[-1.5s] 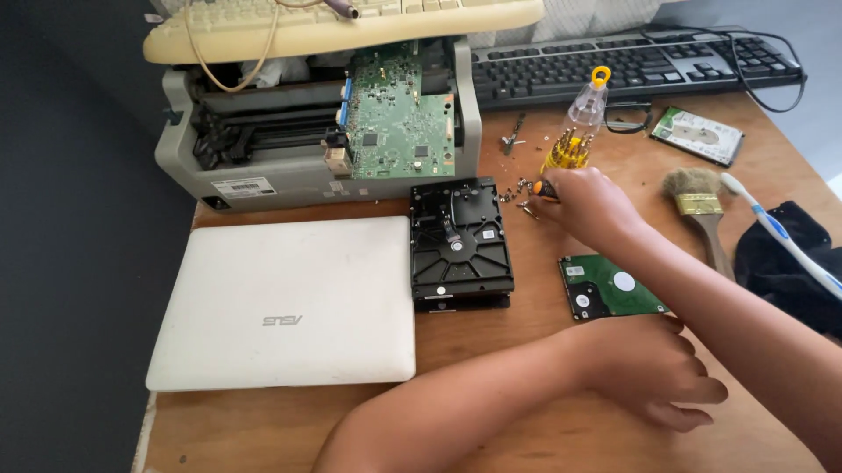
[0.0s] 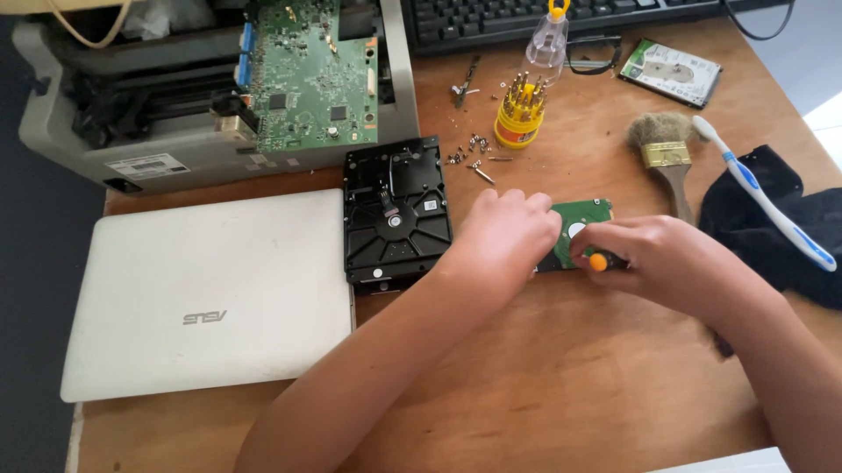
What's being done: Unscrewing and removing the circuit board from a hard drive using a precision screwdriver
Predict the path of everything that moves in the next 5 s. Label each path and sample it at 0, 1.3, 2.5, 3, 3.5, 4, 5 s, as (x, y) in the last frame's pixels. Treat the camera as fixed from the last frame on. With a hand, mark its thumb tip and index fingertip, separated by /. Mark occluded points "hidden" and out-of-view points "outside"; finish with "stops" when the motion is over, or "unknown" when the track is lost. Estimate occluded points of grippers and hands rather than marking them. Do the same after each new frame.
orange and black precision screwdriver: (605, 261) (604, 294) (634, 200) (624, 202) (619, 206) (621, 206) (610, 216)
left hand: (524, 266)/(539, 242) (525, 259)/(542, 250) (558, 276)/(548, 232) (556, 275)/(545, 232) (558, 273)/(544, 230) (557, 274)/(546, 230) (594, 256)/(583, 238)
right hand: (589, 273)/(581, 260) (595, 271)/(571, 264) (610, 224)/(641, 157) (603, 225)/(633, 160) (598, 231)/(629, 164) (599, 231)/(630, 163) (591, 244)/(617, 174)

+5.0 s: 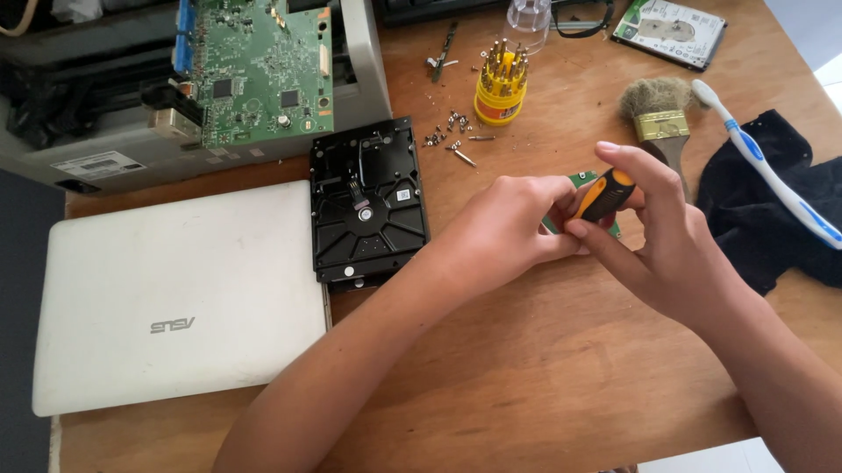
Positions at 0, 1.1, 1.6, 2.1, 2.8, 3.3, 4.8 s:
orange and black precision screwdriver: (600, 201) (600, 208) (600, 206) (597, 201) (598, 212) (589, 215) (598, 211)
left hand: (583, 245)/(572, 226) (590, 238)/(596, 148) (599, 244)/(595, 102) (586, 240)/(594, 101) (586, 247)/(598, 127) (556, 220)/(565, 159) (539, 237)/(555, 208)
right hand: (581, 232)/(607, 153) (613, 218)/(603, 168) (630, 201)/(607, 167) (620, 207)/(611, 159) (604, 227)/(602, 168) (593, 241)/(598, 181) (578, 247)/(606, 184)

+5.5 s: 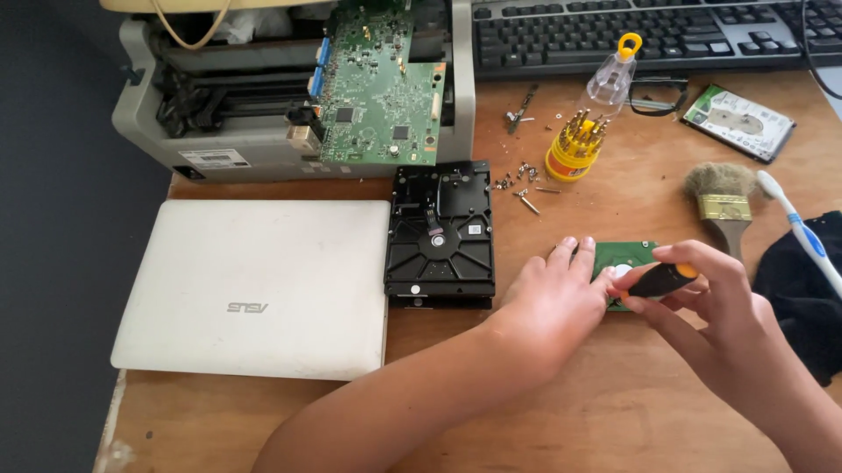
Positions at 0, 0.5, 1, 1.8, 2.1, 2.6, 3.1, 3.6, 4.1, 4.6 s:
orange and black precision screwdriver: (651, 281) (704, 254) (611, 118) (730, 75) (645, 110) (685, 146) (664, 154) (713, 135) (661, 291) (666, 297)
yellow screwdriver bit holder: (574, 148) (574, 148) (570, 146) (655, 100) (594, 139) stops
left hand: (578, 314)/(608, 269) (604, 331)/(612, 268) (632, 388)/(638, 335) (633, 455)/(639, 335) (630, 439)/(638, 335) (630, 447)/(634, 333) (628, 423)/(631, 334) (630, 446)/(634, 333) (624, 409)/(600, 331) (627, 428)/(603, 331)
right hand: (643, 309)/(665, 258) (676, 269)/(741, 219) (553, 170)/(606, 121) (637, 118)/(721, 64) (582, 152)/(641, 119) (660, 166)/(709, 170) (658, 174)/(688, 172) (692, 155)/(730, 169) (640, 310)/(640, 311) (638, 310)/(641, 308)

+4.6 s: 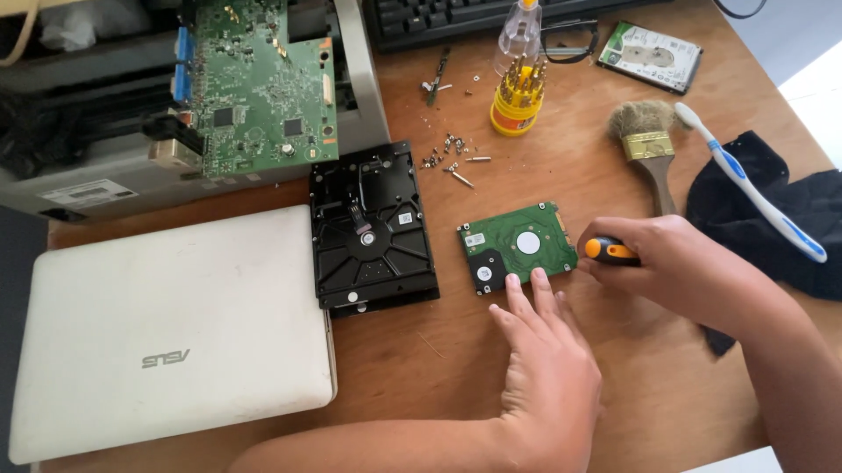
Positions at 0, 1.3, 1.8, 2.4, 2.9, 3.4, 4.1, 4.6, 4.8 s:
orange and black precision screwdriver: (612, 252) (610, 250) (609, 250) (610, 236) (609, 239) (615, 240) (664, 208) (652, 210) (651, 210)
small hard drive with green circuit board: (517, 247) (517, 247) (517, 247) (517, 247) (517, 247) (517, 247) (554, 241) (572, 236) (569, 238)
left hand: (597, 387)/(559, 296) (600, 384)/(558, 295) (598, 378)/(559, 293) (597, 383)/(559, 295) (599, 400)/(559, 295) (600, 401)/(561, 296) (532, 308)/(557, 277) (539, 295)/(566, 266) (543, 292)/(566, 269)
right hand: (588, 271)/(591, 268) (589, 267)/(588, 267) (588, 265)/(588, 261) (577, 256)/(631, 258) (585, 262)/(621, 263) (581, 259)/(622, 269) (657, 214)/(707, 164) (643, 219)/(685, 174) (641, 219)/(683, 174)

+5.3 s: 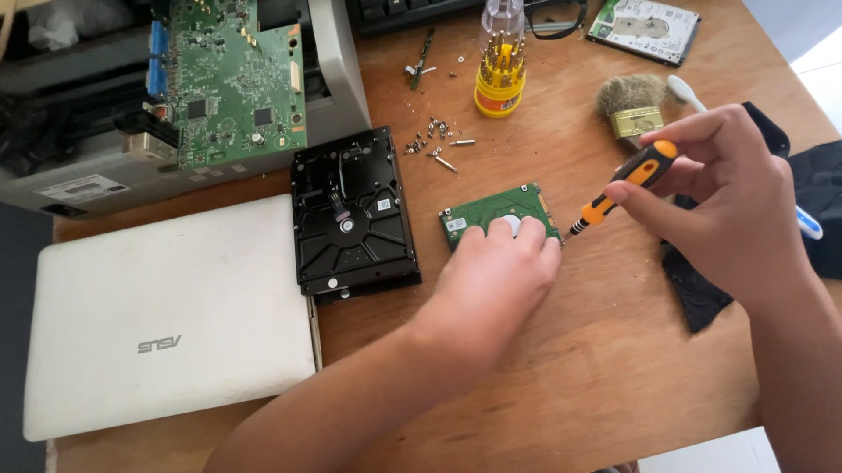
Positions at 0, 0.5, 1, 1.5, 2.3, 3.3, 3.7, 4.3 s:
orange and black precision screwdriver: (625, 185) (607, 188) (609, 186) (608, 186) (640, 153) stops
left hand: (514, 278)/(535, 262) (486, 288)/(523, 269) (483, 302)/(529, 267) (476, 326)/(548, 253) (503, 299)/(555, 249) (494, 308)/(552, 253) (507, 286)/(550, 251) (509, 281)/(538, 268)
right hand: (615, 193)/(664, 147) (619, 171)/(620, 152) (616, 167)/(629, 150) (611, 170)/(630, 152) (650, 132)/(680, 116) (656, 135)/(684, 106) (651, 137)/(676, 115) (647, 143)/(671, 118)

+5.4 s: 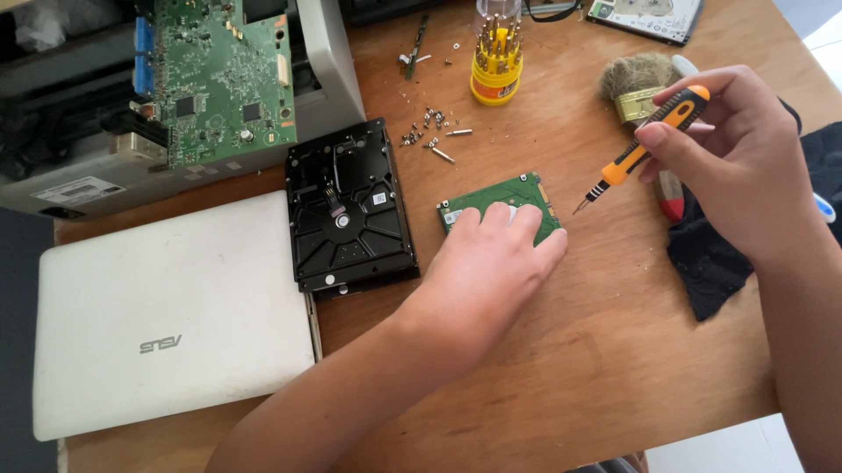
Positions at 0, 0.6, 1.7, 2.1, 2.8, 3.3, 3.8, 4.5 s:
orange and black precision screwdriver: (645, 145) (621, 162) (596, 191) (593, 194) (601, 185) (598, 187) (597, 190) (585, 201)
small hard drive with green circuit board: (500, 209) (499, 207) (545, 228) (486, 223) stops
left hand: (492, 296)/(543, 249) (503, 280)/(535, 253) (555, 251)/(552, 194) (594, 221)/(585, 149) (602, 224)/(562, 142) (596, 218)/(550, 125) (596, 218)/(549, 145) (591, 226)/(552, 147)
right hand: (645, 129)/(667, 103) (613, 165)/(631, 125) (587, 214)/(614, 154) (623, 188)/(601, 160) (619, 188)/(626, 150) (624, 192)/(617, 156) (605, 208)/(613, 150) (603, 215)/(585, 165)

